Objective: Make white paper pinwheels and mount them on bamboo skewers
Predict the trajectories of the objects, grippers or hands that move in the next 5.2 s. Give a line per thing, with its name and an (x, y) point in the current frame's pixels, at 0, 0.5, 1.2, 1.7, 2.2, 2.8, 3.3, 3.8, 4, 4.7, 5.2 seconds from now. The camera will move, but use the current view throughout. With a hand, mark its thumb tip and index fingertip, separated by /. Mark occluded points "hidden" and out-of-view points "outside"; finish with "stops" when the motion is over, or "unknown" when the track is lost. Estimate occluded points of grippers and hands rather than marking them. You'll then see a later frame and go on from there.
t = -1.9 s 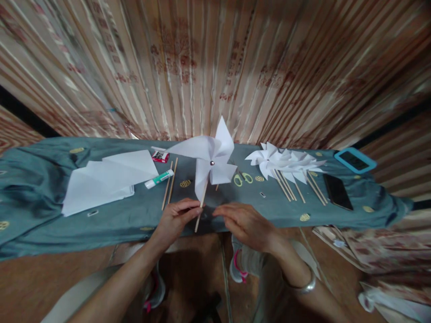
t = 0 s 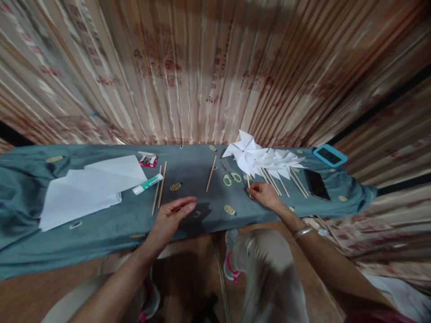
bamboo skewer: (211, 173) (211, 173) (211, 173) (211, 173) (211, 173) (211, 173) (211, 173) (208, 172) (206, 175) (180, 191) (176, 192)
left hand: (197, 205)/(196, 200) (199, 205)/(197, 201) (199, 206)/(198, 201) (199, 207)/(199, 203) (196, 216)/(197, 210) (174, 218)/(178, 212) (154, 202)/(160, 198) (160, 203)/(164, 196) (161, 204)/(166, 196) (153, 194)/(158, 185) (145, 198)/(151, 184)
right hand: (248, 190)/(249, 196) (251, 187)/(251, 192) (253, 184)/(253, 189) (250, 184)/(250, 188) (254, 185)/(253, 188) (252, 185)/(256, 189) (227, 179)/(230, 183) (206, 180)/(209, 178) (204, 182)/(204, 178) (182, 200)/(176, 194) (178, 199)/(175, 192)

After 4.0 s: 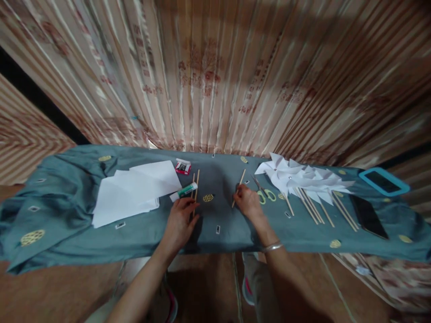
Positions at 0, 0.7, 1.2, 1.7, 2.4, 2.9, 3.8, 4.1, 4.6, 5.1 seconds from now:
bamboo skewer: (239, 188) (214, 202) (210, 202) (209, 206) (209, 206) (209, 206) (208, 199) (194, 191) stops
square white paper sheet: (156, 179) (156, 179) (156, 179) (156, 179) (153, 183) (148, 178) (243, 175) (231, 201) (227, 215) (223, 208)
left hand: (196, 213)/(200, 206) (189, 202)/(193, 193) (181, 205)/(186, 191) (181, 209)/(185, 195) (197, 230)/(199, 229) (195, 228)/(199, 226) (217, 225)/(221, 218) (193, 212)/(200, 200) (211, 227)/(218, 220) (213, 227)/(214, 211)
right hand: (236, 194)/(235, 189) (215, 212)/(209, 203) (211, 210)/(208, 201) (193, 190)/(190, 193) (160, 199)/(160, 193) (163, 184)/(169, 188) (253, 192)/(253, 192) (250, 211)/(244, 209) (244, 227)/(236, 220) (236, 206)/(233, 202)

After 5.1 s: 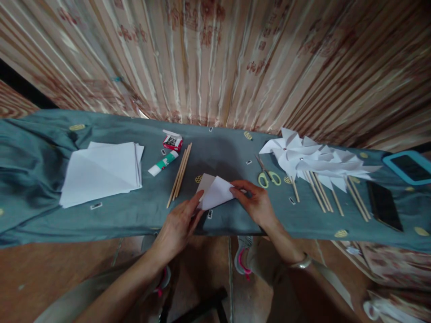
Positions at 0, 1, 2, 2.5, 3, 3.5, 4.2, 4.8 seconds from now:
square white paper sheet: (215, 192) (206, 193) (207, 191) (211, 190) (211, 190) (211, 194) stops
left hand: (202, 213)/(204, 194) (218, 233)/(219, 207) (216, 230)/(218, 208) (216, 231)/(219, 206) (212, 229)/(216, 207) (186, 231)/(191, 222) (188, 227)/(188, 234) (183, 212)/(187, 203)
right hand: (232, 190)/(229, 185) (220, 181)/(218, 176) (217, 196)/(217, 179) (230, 189)/(236, 170) (236, 187)/(243, 169) (244, 185)/(250, 169) (195, 233)/(193, 212) (188, 227)/(190, 206)

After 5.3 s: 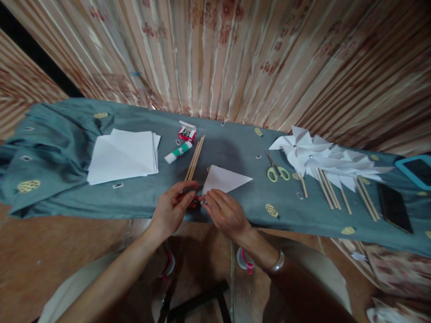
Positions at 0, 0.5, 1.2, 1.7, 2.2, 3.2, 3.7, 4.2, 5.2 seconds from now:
square white paper sheet: (222, 181) (223, 181) (233, 192) (232, 192) (230, 197) (233, 200) stops
left hand: (198, 191)/(198, 184) (202, 180)/(204, 176) (223, 202)/(224, 194) (223, 199)/(224, 200) (220, 201)/(220, 205) (225, 200)/(229, 194) stops
right hand: (204, 205)/(203, 198) (211, 205)/(206, 205) (244, 191)/(239, 195) (240, 191)/(236, 190) (234, 207)/(232, 205) (246, 200)/(241, 197) (254, 198)/(246, 189) (255, 198)/(246, 189) (253, 202)/(244, 189)

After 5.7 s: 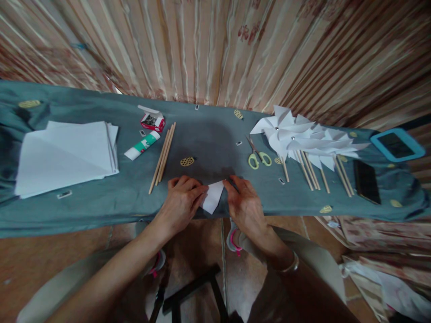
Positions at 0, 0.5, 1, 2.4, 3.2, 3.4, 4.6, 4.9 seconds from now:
square white paper sheet: (213, 196) (215, 194) (209, 190) (208, 193) (206, 187) (204, 183) (202, 176) (192, 174)
left hand: (205, 194)/(209, 191) (212, 209)/(218, 196) (218, 208)/(226, 193) (206, 213)/(215, 199) (212, 209)/(223, 200) (211, 204)/(223, 196) (198, 184)/(195, 162) (186, 180)/(191, 172)
right hand: (233, 194)/(221, 182) (233, 194)/(222, 182) (232, 193)/(222, 181) (232, 194)/(223, 181) (230, 192)/(223, 181) (224, 192)/(222, 182) (224, 185)/(220, 188) (207, 192)/(203, 193)

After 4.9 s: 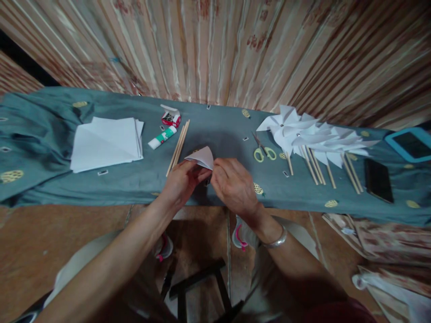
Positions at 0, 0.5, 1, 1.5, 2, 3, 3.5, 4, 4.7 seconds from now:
square white paper sheet: (203, 158) (206, 164) (206, 167) (200, 167) (198, 161) (215, 166) (222, 172) stops
left hand: (198, 163)/(202, 157) (195, 169)/(198, 174) (191, 164)/(201, 172) (202, 176)/(201, 171) (206, 171)/(201, 164) (208, 171)/(208, 184) (226, 206)/(231, 181) (220, 198)/(216, 171) (217, 211)/(225, 189)
right hand: (215, 173)/(211, 176) (218, 186)/(214, 188) (220, 189)/(215, 187) (227, 180)/(221, 172) (218, 173)/(215, 169) (230, 166)/(232, 170) (234, 174)/(234, 170) stops

